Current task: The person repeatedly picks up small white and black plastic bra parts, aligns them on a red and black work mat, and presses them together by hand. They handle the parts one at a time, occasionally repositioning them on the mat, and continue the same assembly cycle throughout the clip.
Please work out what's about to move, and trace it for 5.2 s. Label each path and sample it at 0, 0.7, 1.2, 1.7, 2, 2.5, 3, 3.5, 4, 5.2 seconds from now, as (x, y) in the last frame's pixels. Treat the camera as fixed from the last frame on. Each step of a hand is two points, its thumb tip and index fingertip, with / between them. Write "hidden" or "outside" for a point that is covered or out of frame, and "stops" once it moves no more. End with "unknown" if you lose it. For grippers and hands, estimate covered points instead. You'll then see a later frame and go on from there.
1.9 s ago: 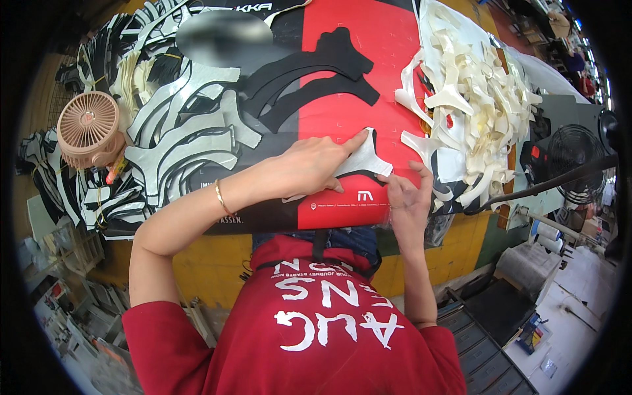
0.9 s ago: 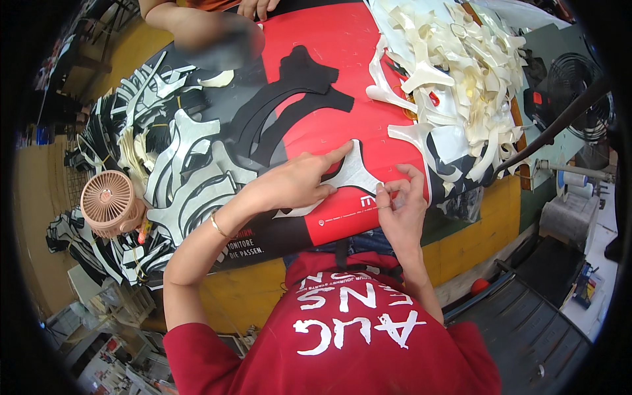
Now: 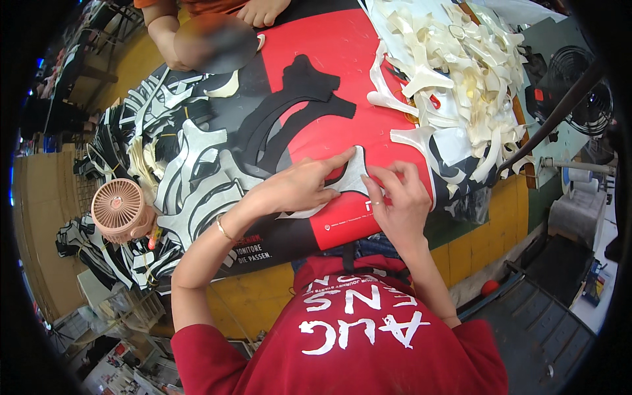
black Y-shaped fabric piece: (339, 178) (333, 180) (340, 174) (339, 176) (340, 176) (348, 172) (349, 170) (354, 166) (346, 168) hidden
black Y-shaped fabric piece: (294, 92) (294, 92) (294, 92) (294, 92) (294, 92) (294, 92) (294, 92) (294, 92) (294, 92) (298, 79)
left hand: (331, 196)/(348, 151) (327, 201)/(319, 179) (312, 191)/(312, 183) (312, 191)/(301, 180) (313, 192)/(301, 179) (302, 203)/(287, 182) (297, 210)/(280, 193) (336, 240)/(311, 202) (346, 193)/(317, 166) (299, 96)/(291, 88)
right hand: (367, 183)/(375, 166) (357, 174)/(365, 150) (358, 174)/(366, 148) (358, 173)/(366, 148) (359, 173)/(367, 150) (328, 214)/(332, 184) (330, 212)/(336, 183) (335, 209)/(338, 180) (357, 205)/(359, 185) (415, 193)/(419, 186)

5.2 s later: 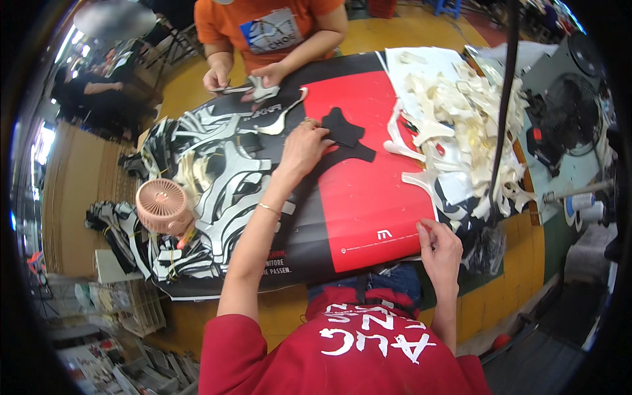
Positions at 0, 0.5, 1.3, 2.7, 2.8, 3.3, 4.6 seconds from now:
black Y-shaped fabric piece: (331, 128) (235, 103) (360, 202) (352, 203) stops
white Y-shaped piece: (427, 181) (427, 181) (427, 181) (383, 230) (383, 231) (372, 226) (390, 236)
left hand: (331, 142)/(325, 135) (256, 97)/(258, 95) (358, 232)/(349, 193) (375, 251)/(374, 240) (374, 251)/(373, 240) (365, 247)/(370, 238) (375, 254)/(378, 243)
right hand: (421, 227)/(426, 222) (402, 232)/(405, 227) (430, 206)/(437, 203) (385, 249)/(384, 234) (384, 250)/(383, 235) (378, 264)/(384, 261) (384, 255)/(388, 251)

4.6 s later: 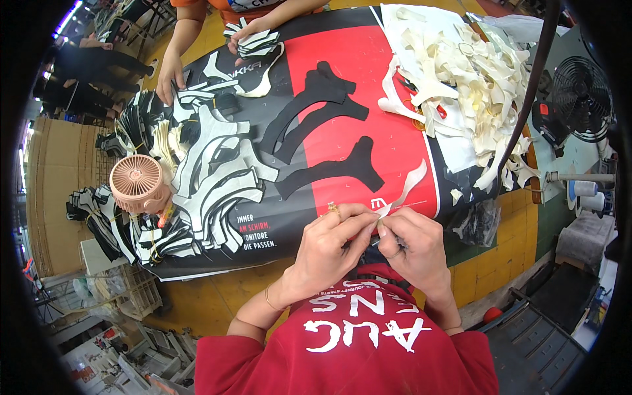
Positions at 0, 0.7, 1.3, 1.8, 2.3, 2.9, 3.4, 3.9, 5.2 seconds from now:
white Y-shaped piece: (387, 208) (387, 209) (384, 211) (376, 224) (376, 223) (317, 249) (244, 248) (263, 225) (341, 233)
clear plastic backing film: hidden hidden hidden (398, 226) (385, 241) (413, 230) (438, 207) (457, 188) (437, 207)
left hand: (368, 227)/(372, 215) (365, 226)/(370, 215) (367, 229)/(372, 218) (327, 213)/(350, 211) (360, 215)/(375, 226) (269, 239)/(291, 237) (205, 233)/(226, 242) (229, 232)/(258, 233) (334, 231)/(334, 212)
right hand: (379, 228)/(384, 224) (378, 229)/(382, 226) (380, 228)/(380, 227) (402, 217)/(402, 233) (395, 217)/(387, 225) (455, 200)/(451, 220) (370, 246)/(382, 239) (454, 178)/(463, 193) (418, 190)/(419, 176)

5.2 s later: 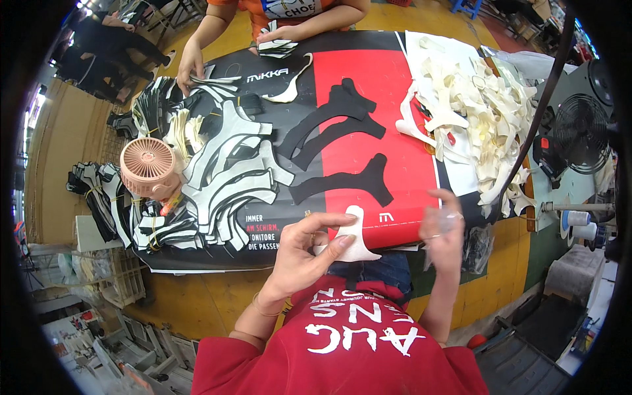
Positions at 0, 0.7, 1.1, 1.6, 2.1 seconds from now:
white Y-shaped piece: (353, 240) (373, 242) (369, 218) (381, 189) (377, 190)
clear plastic backing film: (440, 225) (414, 246) (401, 230) (410, 201) (403, 194)
left hand: (345, 238)/(348, 219) (370, 243)/(378, 224) (362, 223)/(371, 197) (359, 195)/(361, 176) (356, 190)/(353, 178)
right hand: (424, 208)/(426, 196) (389, 244)/(386, 232) (379, 229)/(379, 221) (394, 189)/(400, 188) (391, 183)/(394, 196)

